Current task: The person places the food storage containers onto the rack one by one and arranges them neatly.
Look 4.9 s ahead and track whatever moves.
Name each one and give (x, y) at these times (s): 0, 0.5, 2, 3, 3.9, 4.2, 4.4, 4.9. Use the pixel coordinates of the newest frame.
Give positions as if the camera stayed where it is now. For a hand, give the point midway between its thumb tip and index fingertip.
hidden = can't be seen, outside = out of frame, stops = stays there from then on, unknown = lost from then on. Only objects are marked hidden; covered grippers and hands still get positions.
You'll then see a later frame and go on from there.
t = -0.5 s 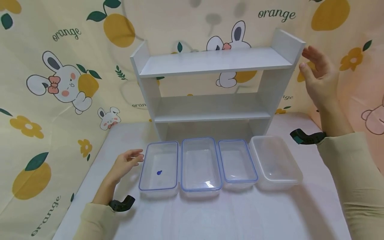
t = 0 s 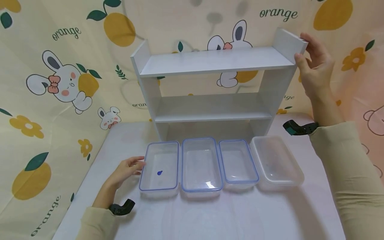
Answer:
clear container with blue-rimmed lid and blue valve: (160, 168) (160, 168) (156, 163) (157, 155) (167, 145) (170, 141) (173, 140) (181, 132)
left hand: (149, 160) (150, 163) (145, 159) (144, 151) (151, 141) (155, 137) (158, 135) (164, 128)

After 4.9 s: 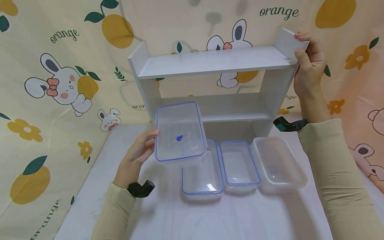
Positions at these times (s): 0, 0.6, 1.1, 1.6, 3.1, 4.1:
clear container with blue-rimmed lid and blue valve: (180, 134) (187, 127) (189, 120) (190, 111) (191, 109) (190, 108)
left hand: (164, 130) (170, 126) (172, 120) (173, 113) (192, 129) (208, 129)

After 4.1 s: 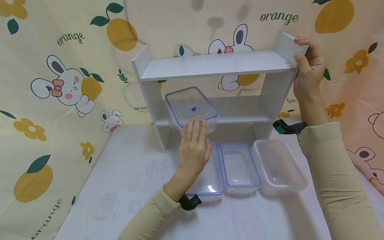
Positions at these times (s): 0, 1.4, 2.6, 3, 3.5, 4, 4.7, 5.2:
clear container with blue-rimmed lid and blue valve: (191, 110) (181, 107) (173, 103) stops
left hand: (209, 130) (187, 125) (176, 119) (176, 121) (182, 133) (190, 144) (187, 152) (185, 156)

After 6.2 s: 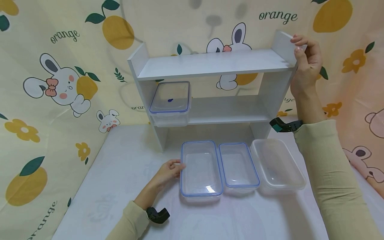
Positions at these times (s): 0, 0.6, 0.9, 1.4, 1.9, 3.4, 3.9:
large clear container with blue-rimmed lid: (201, 171) (200, 171) (201, 171) (200, 171) (199, 168) (203, 160) (207, 157)
left hand: (187, 164) (188, 167) (190, 168) (188, 168) (185, 166) (186, 157) (191, 154)

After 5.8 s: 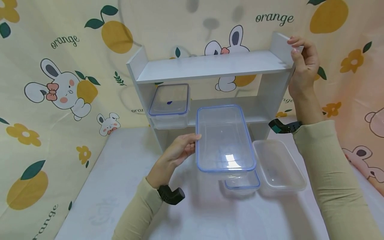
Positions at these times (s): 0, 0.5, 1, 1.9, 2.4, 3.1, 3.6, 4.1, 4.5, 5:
large clear container with blue-rimmed lid: (224, 141) (225, 136) (226, 131) (227, 121) (228, 115) (230, 110) stops
left hand: (203, 138) (205, 134) (206, 129) (207, 119) (208, 115) (208, 113) (208, 115) (215, 121) (227, 128) (244, 131)

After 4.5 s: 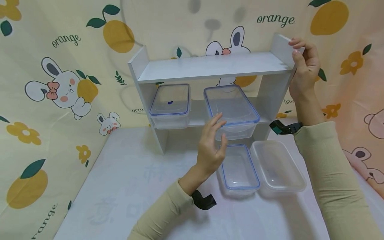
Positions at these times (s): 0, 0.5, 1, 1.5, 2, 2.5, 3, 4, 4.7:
large clear container with blue-rimmed lid: (232, 111) (232, 111) (231, 111) (229, 109) (226, 107) (223, 104) stops
left hand: (228, 128) (245, 131) (250, 132) (245, 129) (241, 126) (236, 124) (236, 125) (237, 151) (228, 159)

